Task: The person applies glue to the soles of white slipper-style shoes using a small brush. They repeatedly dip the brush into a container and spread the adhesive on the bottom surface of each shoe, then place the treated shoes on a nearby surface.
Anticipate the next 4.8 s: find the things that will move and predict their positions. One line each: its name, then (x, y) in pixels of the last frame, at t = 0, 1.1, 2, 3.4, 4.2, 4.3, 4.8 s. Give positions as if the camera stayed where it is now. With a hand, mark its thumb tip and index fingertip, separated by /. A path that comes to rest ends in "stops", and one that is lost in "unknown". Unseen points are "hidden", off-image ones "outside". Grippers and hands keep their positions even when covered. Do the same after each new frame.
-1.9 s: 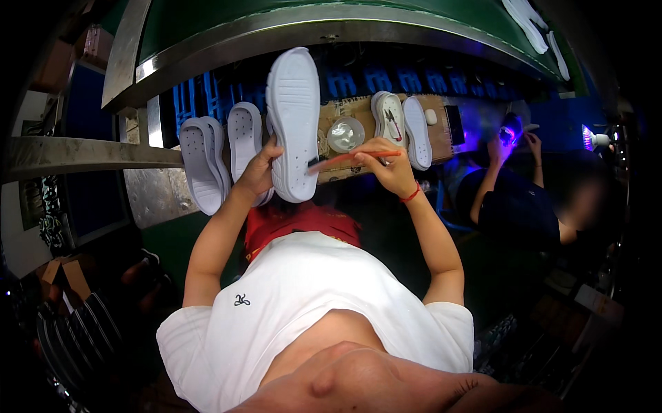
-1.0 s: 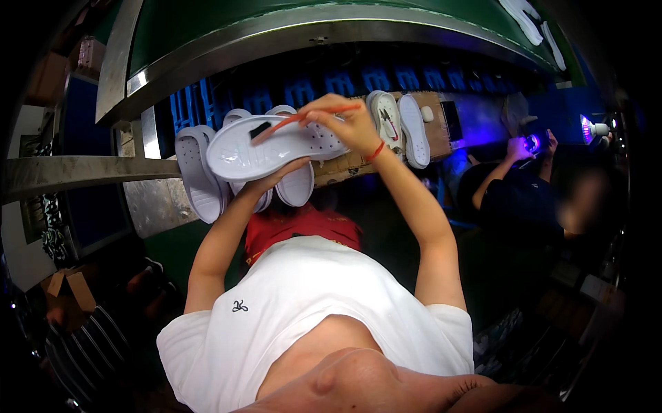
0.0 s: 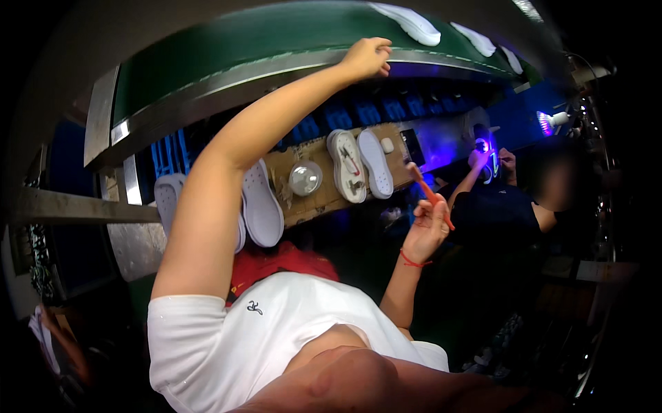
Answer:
orange glue brush: (430, 194) (326, 177) (313, 146) (311, 186) (340, 166) (340, 175) (430, 179)
white shoe sole: hidden (244, 194) (266, 209) (246, 191) (258, 186) (261, 187) (379, 19)
left hand: (385, 57)/(391, 49) (228, 216)/(236, 200) (241, 207)/(274, 211) (258, 202)/(251, 163) (279, 205)/(266, 170) (284, 201)/(272, 164) outside
right hand: (443, 204)/(435, 192) (327, 173)/(324, 175) (312, 148)/(308, 146) (321, 181)/(314, 180) (347, 163)/(343, 161) (346, 170)/(341, 172) (447, 188)/(439, 177)

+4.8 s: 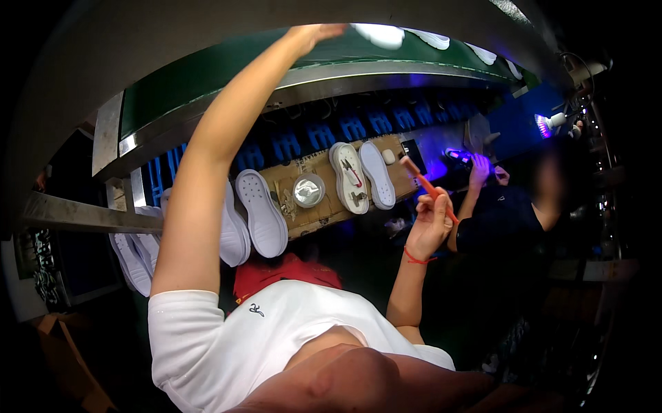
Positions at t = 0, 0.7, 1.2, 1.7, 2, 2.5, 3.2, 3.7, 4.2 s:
orange glue brush: (429, 189) (329, 189) (333, 186) (309, 169) (280, 174) (324, 170) (319, 197) (290, 173) (298, 215)
white shoe sole: (262, 213) (264, 213) (266, 192) (261, 217) (267, 224) (266, 201) (233, 207) (248, 205) (266, 200)
left hand: (333, 14)/(340, 13) (258, 200)/(271, 196) (239, 219)/(239, 185) (239, 226)/(266, 229) (244, 222)/(277, 231) (248, 211)/(279, 212) (264, 226)/(250, 192) (275, 227)/(268, 195) (283, 223)/(275, 183)
right hand: (445, 197)/(438, 187) (334, 189)/(332, 189) (332, 181)/(332, 184) (320, 160)/(313, 163) (286, 179)/(281, 174) (331, 169)/(326, 167) (326, 193)/(321, 192) (296, 171)/(291, 169) (308, 206)/(299, 209)

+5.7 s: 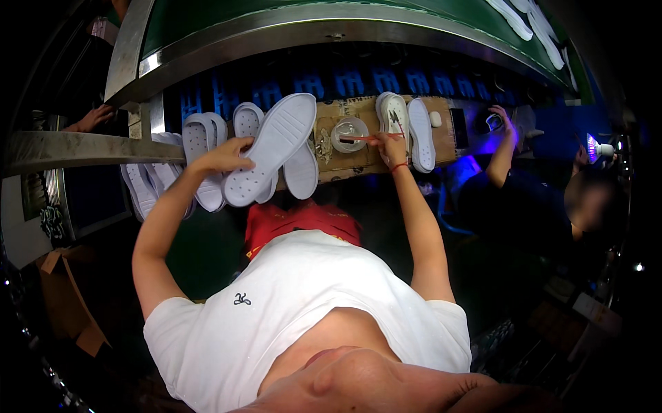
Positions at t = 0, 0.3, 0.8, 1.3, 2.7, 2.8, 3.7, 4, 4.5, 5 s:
orange glue brush: (369, 138) (361, 127) (349, 90) (354, 159) (371, 151) (440, 154) (369, 133) (368, 128) (373, 140) (361, 121)
white shoe sole: (271, 148) (291, 164) (303, 159) (293, 121) (342, 129) (368, 86) hidden hidden hidden hidden
white shoe sole: (249, 129) (249, 129) (249, 129) (249, 129) (249, 129) (249, 129) (254, 157) (251, 159) (272, 141) (280, 149)
left hand: (252, 166)/(264, 145) (267, 172)/(292, 159) (276, 163)/(315, 166) (281, 143)/(303, 133) (344, 141)/(353, 110) (370, 121)/(381, 91) (259, 142)/(268, 141) (258, 146)/(266, 146) (248, 142)/(259, 129) (260, 159)/(289, 153)
right hand: (378, 132)/(374, 135) (375, 118)/(366, 121) (354, 91)/(350, 87) (361, 160)/(355, 157) (390, 150)/(378, 148) (454, 161)/(441, 151) (371, 130)/(369, 129) (367, 125)/(367, 125) (380, 136)/(376, 141) (376, 113)/(366, 116)

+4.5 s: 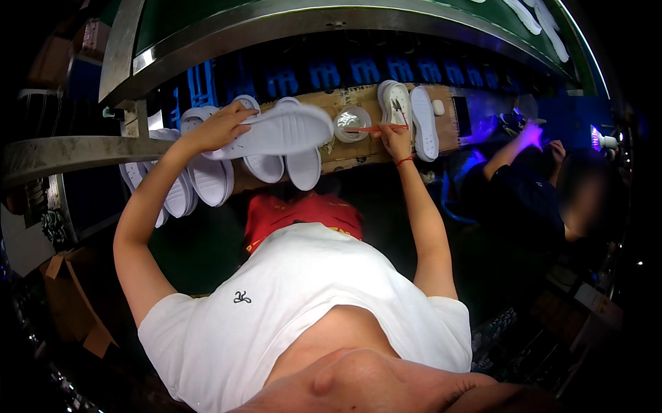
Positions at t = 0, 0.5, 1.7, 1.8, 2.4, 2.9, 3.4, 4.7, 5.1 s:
orange glue brush: (374, 129) (362, 110) (359, 119) (368, 115) (325, 96) (375, 137) (414, 158) (359, 113) (325, 102)
white shoe sole: (271, 133) (281, 141) (274, 125) (271, 126) (291, 133) (345, 109) hidden hidden hidden
white shoe sole: (262, 160) (262, 160) (262, 160) (262, 160) (262, 160) (262, 160) (262, 160) (288, 154) (297, 154)
left hand: (247, 135)/(257, 121) (259, 152)/(290, 145) (289, 156)/(292, 110) (292, 155)/(285, 110) (319, 150)/(305, 110) (351, 134)/(357, 93) (357, 71)/(377, 50) (269, 159)/(298, 164) (277, 152)/(309, 161)
right hand: (381, 124)/(377, 130) (377, 102)/(367, 105) (368, 123)/(363, 120) (374, 116)/(370, 112) (331, 97)/(323, 94) (397, 136)/(385, 132) (429, 160)/(420, 156) (373, 102)/(364, 104) (332, 103)/(326, 99)

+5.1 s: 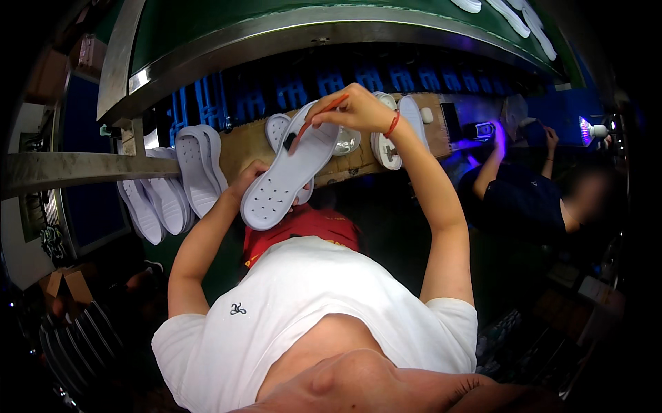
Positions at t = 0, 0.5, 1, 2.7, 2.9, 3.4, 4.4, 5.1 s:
orange glue brush: (314, 117) (347, 150) (368, 127) (489, 198) (438, 181) (364, 138) (352, 108) (382, 105)
white shoe sole: (290, 168) (291, 138) (265, 145) outside outside hidden hidden hidden
white shoe sole: (279, 136) (279, 136) (279, 136) (279, 136) (279, 136) (289, 160) (294, 160) (303, 148)
left hand: (270, 168)/(302, 175) (277, 154)/(305, 152) (287, 164)/(277, 129) (495, 2)/outside (403, 80)/(422, 68) (283, 150)/(304, 148) (262, 174)/(297, 171) (276, 159)/(310, 159)
right hand: (321, 118)/(315, 114) (354, 150)/(347, 146) (374, 125)/(369, 123) (496, 207)/(490, 196) (454, 187)/(445, 180) (371, 136)/(366, 138) (359, 102)/(352, 103) (387, 107)/(382, 104)

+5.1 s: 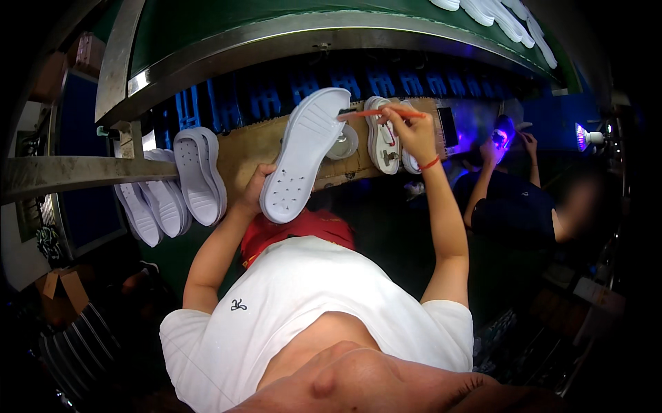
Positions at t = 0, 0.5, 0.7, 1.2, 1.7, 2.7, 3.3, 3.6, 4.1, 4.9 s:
orange glue brush: (381, 112) (357, 139) (362, 150) (336, 118) (459, 163) (348, 167) (323, 174) (325, 179) (339, 170) (283, 168)
white shoe sole: (303, 154) (272, 135) (261, 149) (278, 146) (374, 62) hidden hidden hidden hidden hidden
stack of white shoe soles: (167, 200) (167, 200) (167, 200) (167, 200) (167, 200) (167, 200) (161, 205) (162, 246) (259, 149) (289, 147)
left hand: (275, 164)/(308, 163) (281, 172)/(287, 143) (288, 171)/(281, 133) (304, 173)/(298, 141) (356, 99)/(373, 61) (171, 232)/(175, 238) (176, 232)/(178, 225) (184, 281)/(184, 270) (259, 197)/(260, 186) (203, 211)/(191, 215)
right hand: (386, 114)/(381, 110) (364, 141)/(358, 138) (370, 145)/(364, 144) (346, 116)/(338, 113) (471, 174)/(460, 162) (361, 161)/(351, 161) (333, 168)/(326, 169) (336, 171)/(328, 173) (352, 166)/(341, 164) (292, 161)/(285, 163)

